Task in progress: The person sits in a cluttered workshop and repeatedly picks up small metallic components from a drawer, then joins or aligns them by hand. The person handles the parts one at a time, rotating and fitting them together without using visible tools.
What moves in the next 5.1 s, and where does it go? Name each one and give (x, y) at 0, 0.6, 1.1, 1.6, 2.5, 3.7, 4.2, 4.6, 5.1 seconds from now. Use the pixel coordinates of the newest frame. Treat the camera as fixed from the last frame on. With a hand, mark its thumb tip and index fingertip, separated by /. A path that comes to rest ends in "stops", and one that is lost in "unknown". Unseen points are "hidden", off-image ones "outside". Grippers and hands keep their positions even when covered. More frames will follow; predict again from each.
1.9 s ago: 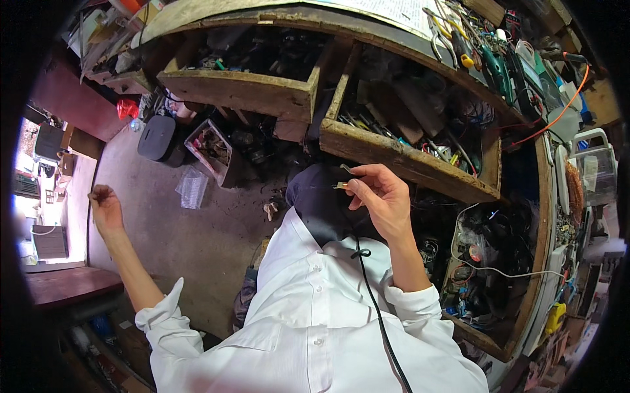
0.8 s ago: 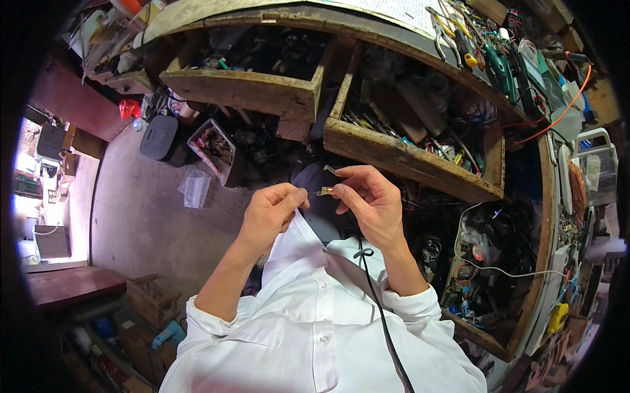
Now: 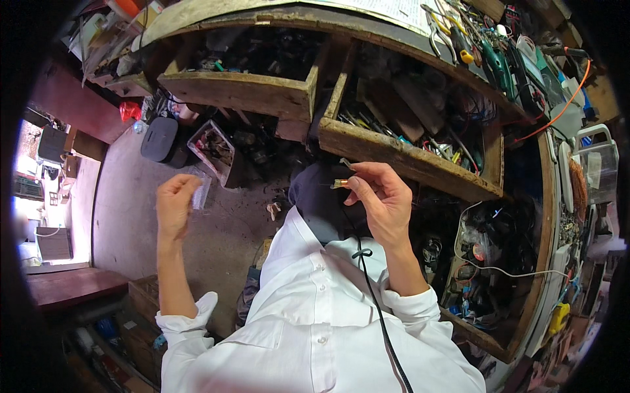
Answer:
small copper wire coil on bobbin: (342, 184) (345, 178) (318, 187) (323, 189) (337, 124) (341, 132) (362, 118) (367, 131) (281, 195)
small gray metal bracket: (345, 162) (350, 158) (321, 163) (324, 167) hidden (346, 110) (357, 93) (366, 106) (273, 161)
left hand: (197, 181)/(199, 183) (135, 218)/(134, 222) (195, 181)/(197, 179) (287, 192)/(277, 219) (105, 202)/(112, 211) (315, 132)/(336, 146) (266, 169)/(262, 189) (119, 193)/(122, 194) (202, 166)/(228, 161)
right hand: (354, 181)/(354, 168) (358, 175)/(357, 162) (334, 182)/(332, 167) (335, 184)/(334, 174) (351, 119)/(347, 104) (352, 123)/(350, 105) (371, 107)/(365, 96) (379, 123)/(375, 108) (298, 185)/(289, 164)

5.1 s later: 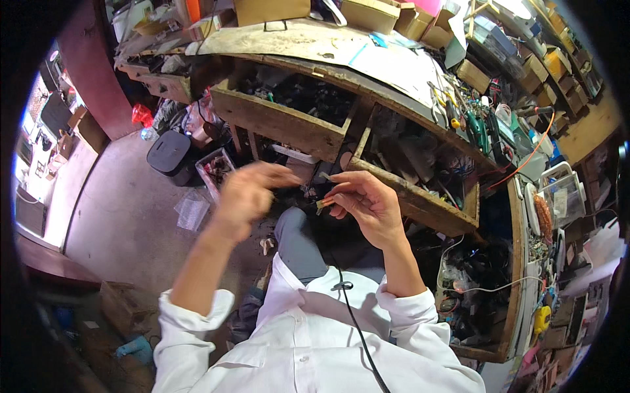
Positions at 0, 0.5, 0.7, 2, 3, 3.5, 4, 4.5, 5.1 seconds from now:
small copper wire coil on bobbin: (326, 202) (370, 180) (363, 186) (360, 197) (373, 207) (333, 217) (353, 195) (349, 192) (337, 221)
small gray metal bracket: (325, 176) (374, 156) (365, 161) hidden hidden hidden hidden hidden hidden
left hand: (261, 169)/(281, 172) (194, 186)/(194, 207) (128, 179)/(131, 195) (121, 163)/(125, 169) (135, 159)/(137, 164) (319, 205)/(322, 226) (345, 195)/(342, 213) (334, 198)/(330, 217) (331, 218)/(331, 222)
right hand: (341, 196)/(337, 180) (379, 176)/(378, 162) (373, 183)/(372, 168) (374, 194)/(376, 178) (388, 206)/(392, 192) (347, 215)/(356, 190) (362, 193)/(370, 179) (360, 191)/(352, 187) (351, 218)/(360, 194)

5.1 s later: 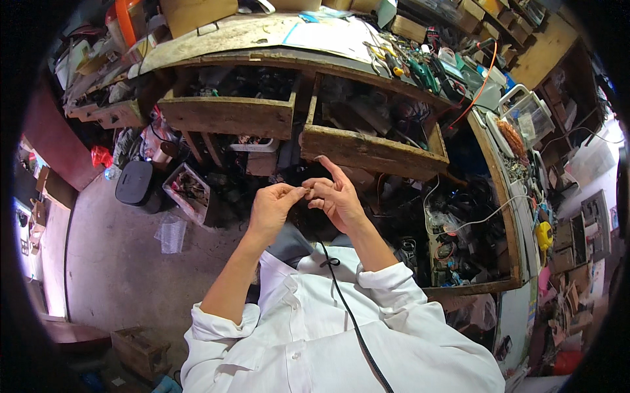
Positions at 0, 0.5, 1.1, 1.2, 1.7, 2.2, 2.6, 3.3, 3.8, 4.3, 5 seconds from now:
small copper wire coil on bobbin: (308, 192) (286, 194) (295, 194) (302, 198) (310, 196) (323, 194) (321, 190) (304, 199) (315, 194) (341, 187) (327, 185)
left hand: (301, 189)/(303, 194) (282, 192)/(284, 198) (291, 194)/(291, 197) (294, 198)/(295, 199) (255, 197)/(257, 214) (152, 191)/(165, 190) (84, 212)/(91, 203) (241, 206)/(245, 225) (128, 191)/(140, 199) (75, 232)/(80, 234) (130, 191)/(137, 209)
right hand: (320, 184)/(325, 162) (358, 165)/(354, 159) (332, 184)/(321, 182) (320, 192)/(307, 184) (323, 190)/(315, 186) (337, 184)/(334, 187) (336, 181)/(332, 182) (318, 189)/(317, 190) (332, 188)/(329, 187) (355, 185)/(353, 181) (345, 182)/(340, 177)

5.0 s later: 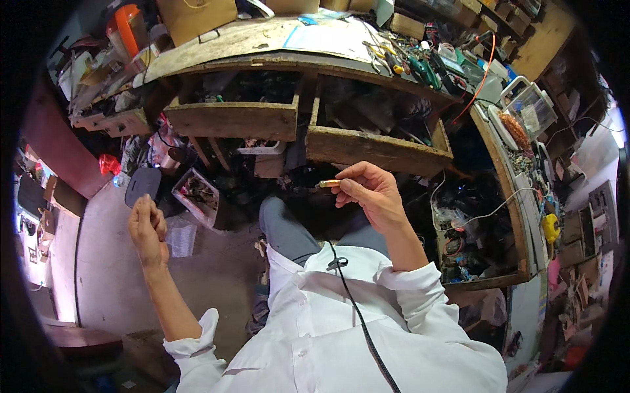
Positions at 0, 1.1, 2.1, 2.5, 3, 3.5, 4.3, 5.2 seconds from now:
small copper wire coil on bobbin: (330, 184) (320, 180) (312, 191) (309, 192) (357, 173) (293, 201) (320, 191) (363, 172)
left hand: (140, 197)/(147, 213) (241, 173)/(239, 198) (196, 180)/(209, 179) (265, 196)/(264, 220) (82, 227)/(87, 234) (268, 186)/(284, 204) (139, 201)/(149, 201) (84, 243)/(92, 251)
right hand: (347, 180)/(343, 175) (337, 175)/(332, 171) (330, 183)/(324, 179) (326, 184)/(322, 181) (370, 170)/(366, 166) (307, 193)/(304, 190) (334, 183)/(330, 182) (376, 169)/(372, 165)

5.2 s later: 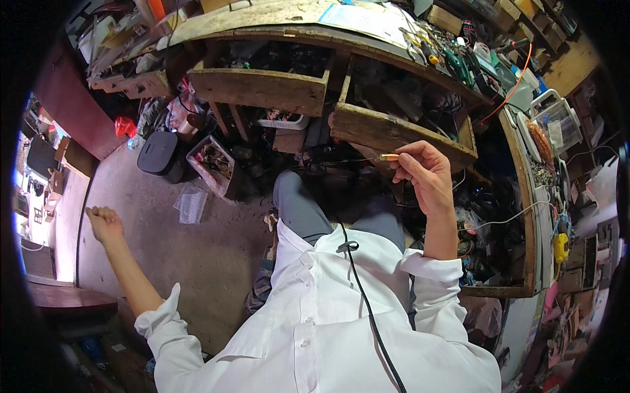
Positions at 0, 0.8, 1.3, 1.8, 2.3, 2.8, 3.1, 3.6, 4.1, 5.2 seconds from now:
small copper wire coil on bobbin: (390, 157) (352, 166) (332, 172) (338, 168) (371, 159) (314, 169) (359, 158) (344, 172) (346, 174) (350, 175)
tangle of thin copper wire: hidden hidden hidden hidden hidden hidden hidden (268, 208) (265, 210) (252, 211)
left hand: (90, 203)/(98, 211) (192, 171)/(186, 186) (156, 170)/(166, 169) (236, 172)/(226, 184) (120, 173)/(128, 182) (287, 172)/(292, 187) (206, 179)/(210, 181) (285, 209)/(281, 217) (271, 211)/(270, 217) (253, 202)/(263, 195)
right hand: (403, 156)/(400, 152) (371, 162)/(368, 158) (350, 166)/(346, 164) (358, 162)/(355, 157) (392, 154)/(388, 149) (340, 161)/(337, 156) (381, 153)/(377, 147) (365, 165)/(362, 162) (367, 167)/(364, 165) (370, 169)/(367, 166)

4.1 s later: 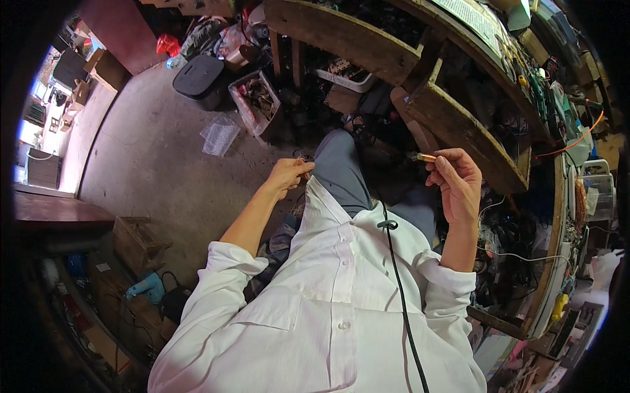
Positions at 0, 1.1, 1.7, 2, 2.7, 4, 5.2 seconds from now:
small copper wire coil on bobbin: (426, 158) (430, 161) (476, 128) (504, 53) (484, 38) (504, 40) (504, 40)
tangle of thin copper wire: (304, 163) (304, 162) (310, 149) (351, 91) (385, 55) (420, 89) (420, 74)
left hand: (311, 165)/(307, 172) (308, 153)/(322, 149) (300, 129)/(313, 127) (349, 62)/(361, 65) (384, 31)/(396, 45) (427, 71)/(427, 79) (424, 45)/(432, 56)
right hand: (441, 158)/(438, 154) (444, 161)/(440, 157) (482, 129)/(478, 125) (506, 55)/(501, 53) (486, 40)/(488, 39) (431, 75)/(434, 69) (405, 90)/(396, 70)

